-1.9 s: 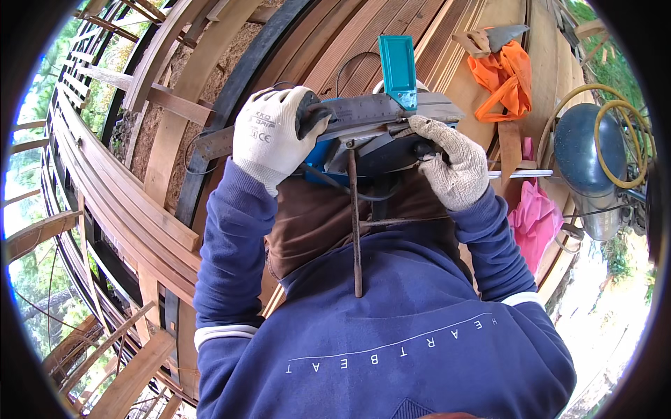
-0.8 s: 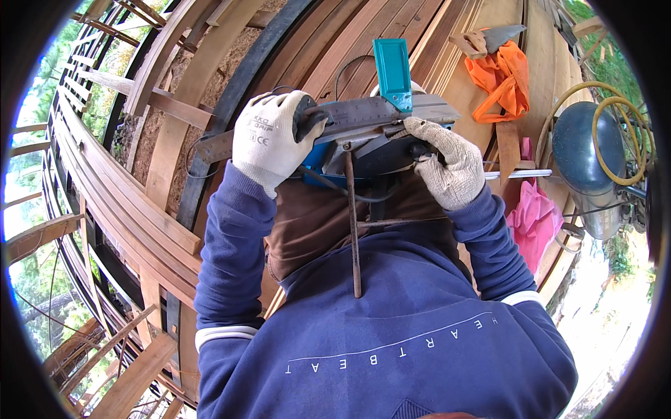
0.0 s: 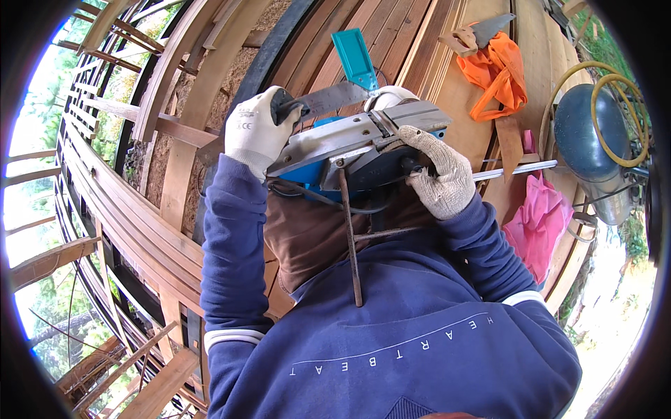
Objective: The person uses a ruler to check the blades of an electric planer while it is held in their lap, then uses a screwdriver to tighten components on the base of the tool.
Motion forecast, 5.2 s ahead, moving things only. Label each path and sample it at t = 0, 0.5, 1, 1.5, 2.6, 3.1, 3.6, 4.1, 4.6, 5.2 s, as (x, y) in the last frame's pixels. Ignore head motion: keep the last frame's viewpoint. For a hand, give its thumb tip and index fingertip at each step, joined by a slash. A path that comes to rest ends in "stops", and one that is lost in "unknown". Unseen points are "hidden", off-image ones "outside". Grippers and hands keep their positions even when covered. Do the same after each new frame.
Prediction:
steel try square ruler with teal handle: (326, 98) (327, 109) (327, 110) (329, 111) (328, 112) (329, 112) (328, 112) (328, 112) (329, 113) (324, 102)
left hand: (296, 109)/(283, 102) (302, 116)/(290, 108) (303, 118)/(293, 109) (304, 120)/(296, 111) (303, 122)/(296, 112) (303, 122)/(295, 111) (304, 122)/(296, 111) (304, 122)/(295, 115) (302, 122)/(296, 115) (295, 117)/(285, 108)
right hand: (416, 169)/(406, 134) (413, 168)/(406, 133) (412, 166)/(405, 132) (412, 167)/(405, 133) (413, 168)/(402, 136) (414, 166)/(400, 137) (414, 167)/(401, 137) (413, 170)/(401, 138) (413, 169)/(400, 137) (414, 229)/(408, 185)

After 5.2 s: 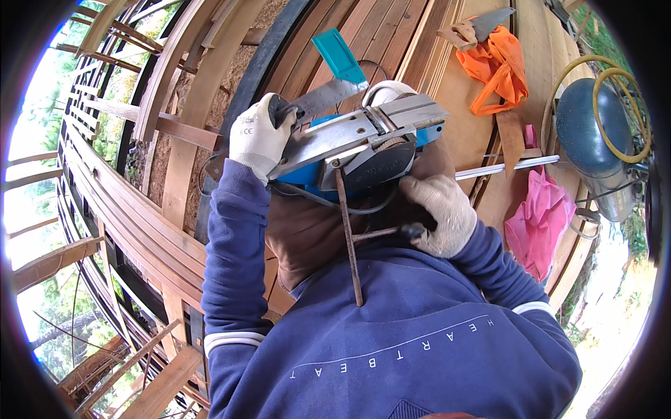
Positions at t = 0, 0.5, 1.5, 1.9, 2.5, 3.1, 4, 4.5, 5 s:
steel try square ruler with teal handle: (320, 98) (314, 100) (319, 110) (320, 110) (320, 111) (320, 111) (320, 110) (324, 110) (337, 132)
rusty T-handle wrench/screwdriver: (353, 238) (471, 102) (421, 70) (423, 70) (424, 70) (425, 68) (465, 50) (441, 52) (438, 47)
left hand: (291, 113)/(282, 105) (290, 118)/(277, 117) (296, 129)/(280, 124) (296, 132)/(281, 124) (296, 131)/(280, 124) (296, 132)/(281, 126) (294, 131)/(282, 121) (298, 129)/(284, 120) (300, 144)/(294, 133)
right hand: (412, 225)/(405, 181) (479, 175)/(471, 142) (490, 148)/(465, 108) (490, 148)/(468, 108) (490, 150)/(470, 109) (488, 146)/(468, 107) (491, 144)/(487, 103) (443, 127)/(438, 103) (441, 124)/(434, 102)

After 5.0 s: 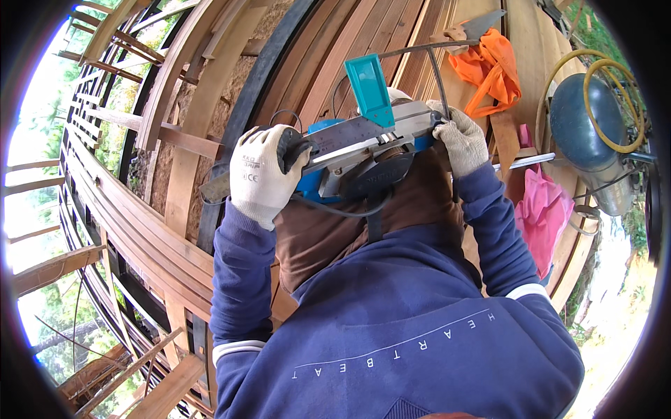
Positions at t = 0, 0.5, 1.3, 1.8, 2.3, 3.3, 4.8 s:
steel try square ruler with teal handle: (334, 137) (336, 139) (337, 138) (338, 138) (338, 138) (327, 125) (319, 114)
left hand: (300, 149)/(294, 138) (301, 151)/(294, 138) (303, 155)/(297, 138) (304, 163)/(306, 131) (304, 163)/(304, 132) (298, 143)/(293, 122) (298, 129)/(292, 112)

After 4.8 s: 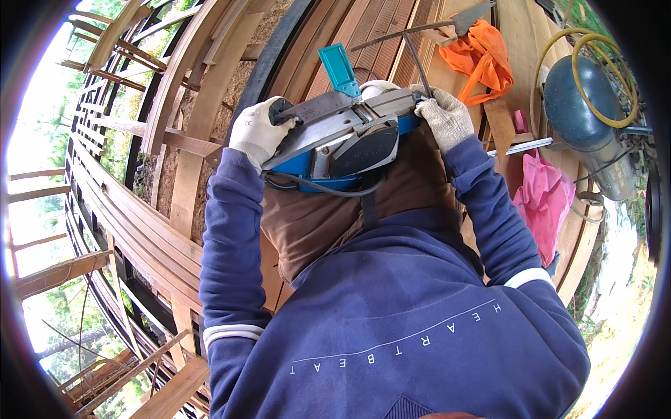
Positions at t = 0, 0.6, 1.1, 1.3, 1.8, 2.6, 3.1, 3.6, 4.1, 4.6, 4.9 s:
rusty T-handle wrench/screwdriver: (406, 38) (401, 34) (413, 28) (418, 34) (420, 46) (407, 56) (410, 49) (410, 49) (411, 49) (405, 56) (405, 55)
right hand: (419, 105)/(412, 92) (414, 97)/(407, 89) (457, 100)/(442, 75) (483, 102)/(463, 74) (499, 113)/(474, 75) (491, 114)/(461, 77) stops

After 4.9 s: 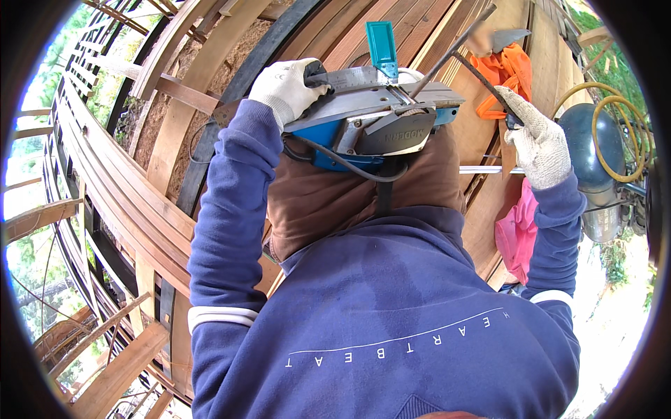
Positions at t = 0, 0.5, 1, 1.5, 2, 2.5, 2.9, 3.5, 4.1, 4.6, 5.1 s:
blue and silver electric planer: (371, 118) (370, 119) (370, 118) (372, 119) (370, 119) (372, 118) (371, 119) (366, 125) (368, 150) (372, 164) (372, 146)
steel try square ruler with teal handle: (349, 79) (348, 78) (346, 79) (349, 79) (346, 79) (349, 78) (347, 79) (342, 66) (340, 81) (348, 105) (356, 100)
rusty T-handle wrench/screwdriver: (455, 54) (461, 39) (468, 4) (380, 4) (378, 4) (385, 3) outside (479, 33) (514, 70) (526, 108) (512, 88)
left hand: (326, 88)/(318, 79) (326, 89)/(318, 81) (323, 90)/(315, 81) (326, 89)/(318, 78) (326, 89)/(319, 80) (328, 89)/(319, 79) (326, 90)/(317, 79) (315, 86)/(308, 72) (304, 111)/(300, 87) (304, 138)/(298, 103) (312, 125)/(311, 94)
right hand: (517, 131)/(500, 92) (513, 117)/(503, 80) (488, 28)/outside (487, 13)/outside (484, 11)/outside (491, 17)/outside (483, 44)/(467, 18) (472, 103)/(474, 76) (494, 125)/(491, 104) (498, 141)/(499, 120) (498, 125)/(487, 107)

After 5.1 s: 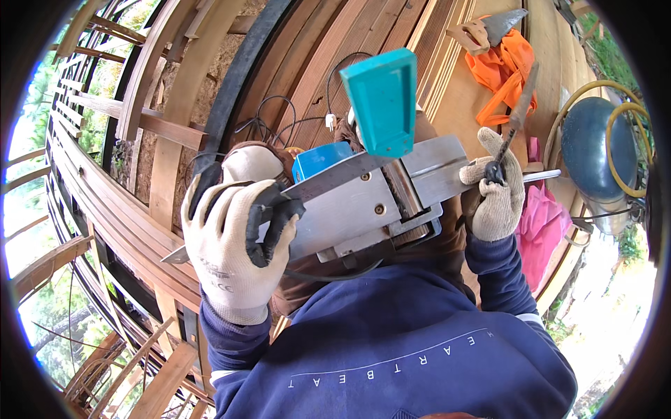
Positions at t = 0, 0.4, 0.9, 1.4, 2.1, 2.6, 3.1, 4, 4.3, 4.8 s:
blue and silver electric planer: (356, 204) (350, 193) (351, 184) (348, 185) (348, 185) (348, 184) (347, 182) (345, 196) (356, 200) (361, 202)
steel try square ruler with teal handle: (326, 180) (338, 195) (332, 183) (331, 183) (331, 181) (330, 179) (327, 176) (292, 148) (298, 160) (302, 167)
rusty T-handle wrench/screwdriver: (519, 117) (495, 67) (481, 50) (478, 47) (477, 48) (476, 47) (472, 45) (395, 276) (411, 279) (412, 278)
left hand: (283, 217)/(272, 191) (297, 219)/(292, 191) (293, 206)/(289, 181) (296, 206)/(287, 182) (292, 207)/(286, 179) (287, 205)/(289, 171) (290, 199)/(283, 166) (287, 186)/(267, 178) (288, 202)/(268, 189) (293, 205)/(271, 192)
right hand: (500, 175)/(488, 136) (474, 159)/(472, 118) (468, 145)/(465, 107) (466, 146)/(464, 106) (465, 146)/(463, 107) (465, 144)/(464, 106) (462, 141)/(459, 107) (414, 259)/(424, 247) (417, 265)/(421, 257) (422, 262)/(427, 255)

